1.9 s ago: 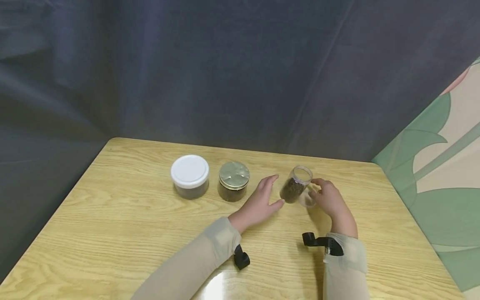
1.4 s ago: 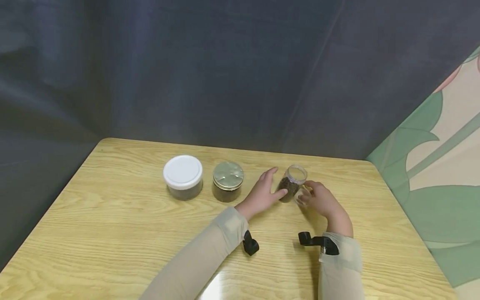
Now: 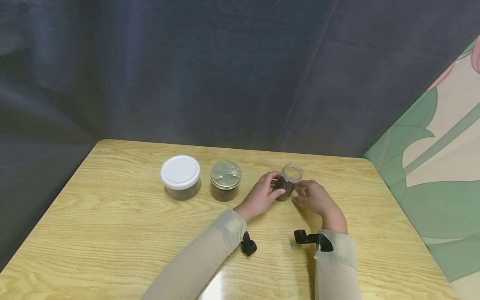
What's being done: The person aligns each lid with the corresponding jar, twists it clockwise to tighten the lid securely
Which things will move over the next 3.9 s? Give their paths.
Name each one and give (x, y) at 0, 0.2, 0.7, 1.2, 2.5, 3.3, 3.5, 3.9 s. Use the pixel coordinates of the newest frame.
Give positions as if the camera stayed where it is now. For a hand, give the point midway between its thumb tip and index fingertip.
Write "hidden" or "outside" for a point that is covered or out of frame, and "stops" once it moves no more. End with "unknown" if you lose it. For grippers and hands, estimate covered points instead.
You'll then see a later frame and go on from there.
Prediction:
tall clear jar with dark contents: (287, 182) (286, 184) (282, 190) (279, 195) (270, 202) (267, 207) (267, 207) hidden
small translucent round lid: (299, 195) (299, 194) (301, 187) (303, 183) (301, 182) (291, 179) (287, 182) (281, 189)
left hand: (289, 181) (287, 182) (283, 188) (280, 193) (271, 200) (267, 205) (267, 205) unknown
right hand: (299, 192) (299, 191) (303, 184) (305, 179) (304, 182) (301, 187) (297, 191) (289, 196)

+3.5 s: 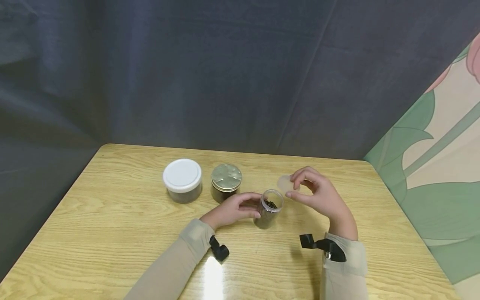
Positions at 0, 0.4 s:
right hand: (298, 192) (289, 197)

